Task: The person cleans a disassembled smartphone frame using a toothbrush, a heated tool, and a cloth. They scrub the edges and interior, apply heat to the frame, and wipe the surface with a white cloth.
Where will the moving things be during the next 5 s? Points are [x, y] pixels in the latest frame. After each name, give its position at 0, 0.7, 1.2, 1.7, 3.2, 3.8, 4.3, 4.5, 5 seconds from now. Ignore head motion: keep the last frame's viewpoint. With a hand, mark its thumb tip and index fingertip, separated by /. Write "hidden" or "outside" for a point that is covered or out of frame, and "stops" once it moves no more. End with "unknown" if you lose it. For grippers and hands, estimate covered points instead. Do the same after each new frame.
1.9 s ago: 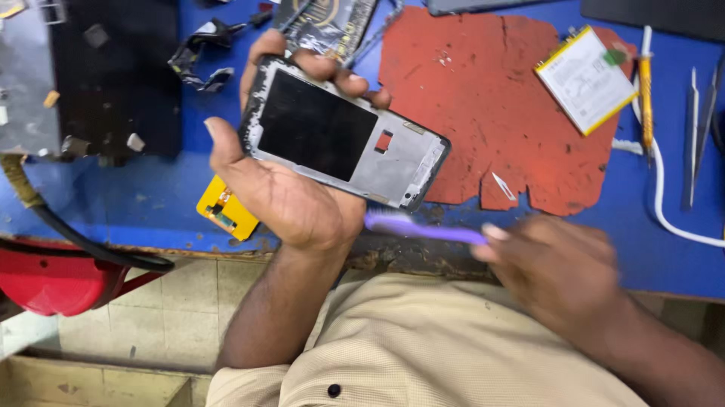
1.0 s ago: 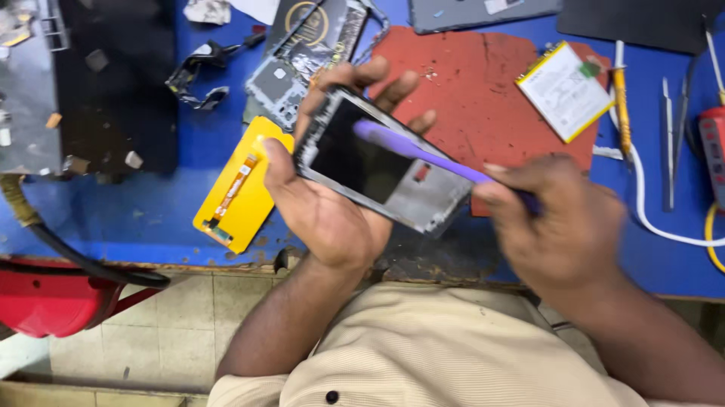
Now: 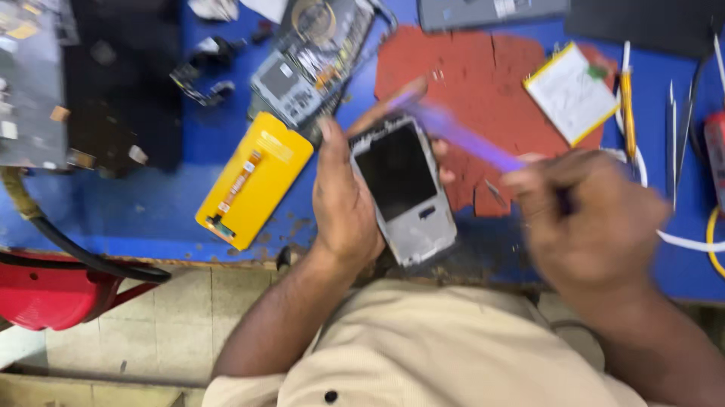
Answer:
grey and black smartphone frame: [403, 190] [414, 231] [411, 231] [403, 217] [405, 184] [403, 233] [431, 237] stops
purple toothbrush: [485, 150] [480, 156] [492, 156] [574, 123] [573, 160] stops
small pointed metal blade: [494, 190] [494, 190] [494, 190] [494, 190] [505, 180] [523, 169] [425, 171] [421, 171] [418, 173]
left hand: [316, 126]/[413, 100] [364, 124]/[465, 145] [366, 126]/[473, 142] [331, 118]/[440, 117] [334, 139]/[399, 120] [322, 161]/[415, 133] [367, 172]/[433, 137] [369, 174]/[433, 139] [369, 175]/[430, 144]
right hand: [503, 164]/[529, 161] [511, 174]/[533, 166] [506, 164]/[536, 169] [602, 153]/[630, 154] [491, 195]/[501, 194] [528, 167]/[544, 169] [420, 187]/[426, 168] [415, 189]/[423, 172] [410, 190]/[420, 173]

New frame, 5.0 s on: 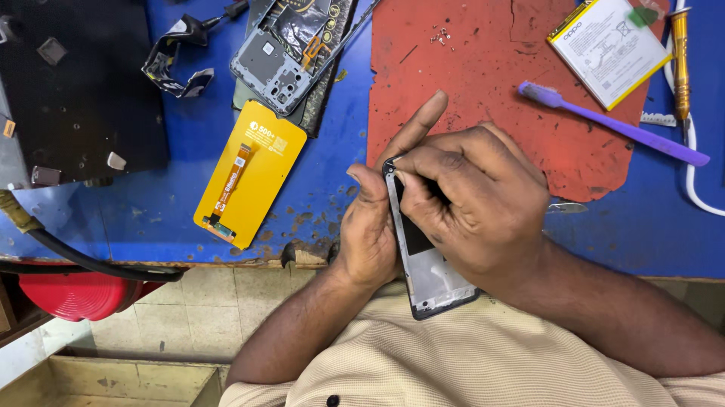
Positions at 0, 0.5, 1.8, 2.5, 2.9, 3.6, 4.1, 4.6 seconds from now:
grey and black smartphone frame: [429, 237] [427, 239] [422, 243] [424, 248] [443, 201] [416, 115] [413, 101] [412, 110]
small pointed metal blade: [397, 171] [392, 175] [392, 177] [492, 194] hidden hidden [440, 165] [437, 178]
left hand: [347, 167]/[429, 115] [348, 164]/[433, 116] [344, 167]/[434, 118] [363, 154]/[448, 104] [311, 170]/[410, 106] [431, 162]/[357, 7] [412, 72]/[404, 8] [417, 76]/[412, 36]
right hand: [403, 177]/[411, 157] [397, 181]/[406, 166] [399, 182]/[407, 169] [500, 194]/[501, 184] [526, 155]/[519, 149] [506, 181]/[499, 178] [458, 172]/[452, 159] [452, 188]/[444, 169]

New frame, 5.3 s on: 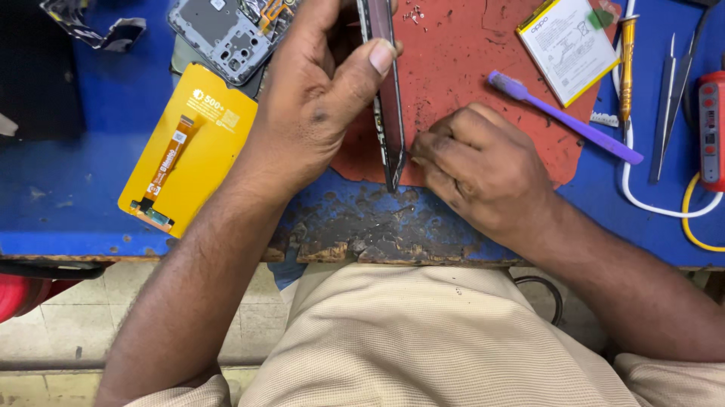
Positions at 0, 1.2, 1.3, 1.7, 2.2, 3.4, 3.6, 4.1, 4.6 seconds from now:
grey and black smartphone frame: [383, 85] [373, 89] [372, 89] [378, 87] [365, 77] [376, 83] [381, 91] [363, 122] [363, 127]
left hand: [391, 49]/outside [389, 142]/outside [387, 132]/outside [391, 150]/[345, 8] [367, 62]/outside [386, 87]/outside [396, 139]/[341, 8] [387, 189]/[316, 61] [381, 204]/[318, 83]

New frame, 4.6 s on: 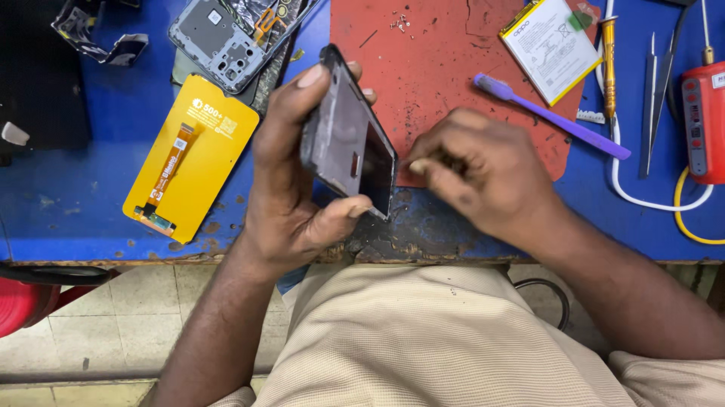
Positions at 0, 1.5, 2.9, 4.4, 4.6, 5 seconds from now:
grey and black smartphone frame: [350, 136] [383, 147] [385, 164] [387, 168] stops
left hand: [371, 208]/[306, 97] [408, 195]/[372, 113] [415, 208]/[384, 139] [415, 209]/[384, 141] [415, 212]/[389, 136] [413, 216]/[391, 155]
right hand: [423, 168]/[420, 158] [430, 163]/[426, 150] [412, 170]/[418, 144] [417, 178]/[418, 155] [417, 183]/[418, 160] [415, 185]/[416, 160]

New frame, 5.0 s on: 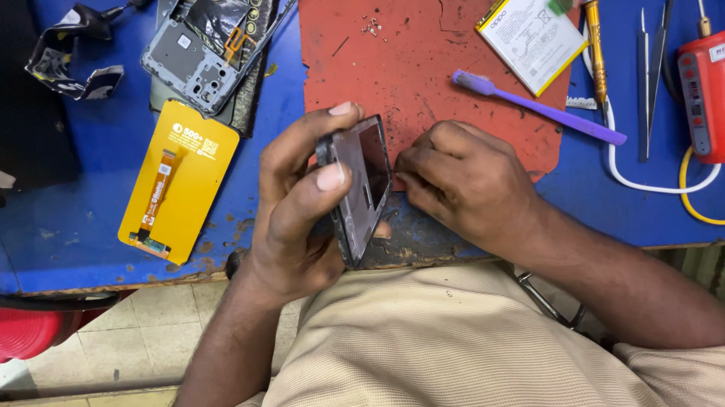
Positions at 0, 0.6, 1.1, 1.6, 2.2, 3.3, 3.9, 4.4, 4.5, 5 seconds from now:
grey and black smartphone frame: [358, 187] [359, 216] [340, 178] [344, 182] [344, 184] [380, 191] [376, 211] [379, 220] [379, 223] [383, 230]
small pointed metal blade: [394, 172] [397, 173] [393, 165] [391, 167] [393, 168] [403, 148] [396, 172] [399, 166] [400, 169] [399, 183]
left hand: [397, 226]/[352, 176] [377, 266]/[348, 180] [386, 218]/[301, 154] [388, 220]/[313, 166] [388, 222]/[317, 165] [394, 250]/[379, 251] [388, 260]/[389, 311] [393, 291]/[387, 323] [386, 288]/[392, 323] [383, 288]/[392, 322]
right hand: [403, 190]/[400, 165] [408, 189]/[408, 170] [400, 182]/[402, 161] [399, 184]/[397, 162] [399, 184]/[399, 163] [408, 166]/[409, 142] [405, 184]/[405, 167] [408, 178]/[409, 159] [410, 173]/[411, 159] [409, 193]/[407, 173]

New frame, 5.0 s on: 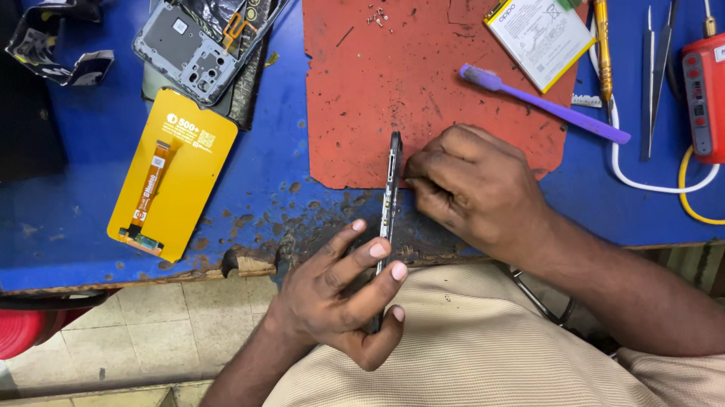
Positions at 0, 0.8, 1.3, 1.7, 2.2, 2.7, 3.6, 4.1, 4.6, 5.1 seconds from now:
grey and black smartphone frame: [386, 228] [387, 228] [387, 220] [388, 215] [386, 204] [352, 187] [285, 152] [320, 156] [376, 193] [379, 197]
purple toothbrush: [545, 104] [545, 104] [545, 104] [545, 104] [545, 104] [545, 104] [475, 156] [424, 188] [368, 225] [380, 131]
small pointed metal blade: [404, 180] [409, 175] [408, 184] [407, 204] [402, 206] hidden hidden hidden hidden hidden
left hand: [386, 288]/[397, 323] [389, 284]/[399, 313] [389, 280]/[399, 305] [392, 279]/[399, 295] [388, 285]/[381, 292] [376, 264]/[279, 236] [257, 271]/[159, 135] [280, 267]/[188, 127] [303, 294]/[290, 95] [317, 276]/[311, 107]
right hand: [415, 190]/[414, 170] [416, 185]/[418, 167] [417, 197]/[420, 179] [415, 216]/[415, 195] [411, 221]/[415, 200] [449, 195]/[451, 176] [448, 176]/[449, 151] [448, 209]/[447, 182] [405, 240]/[381, 219] [398, 163]/[365, 131]

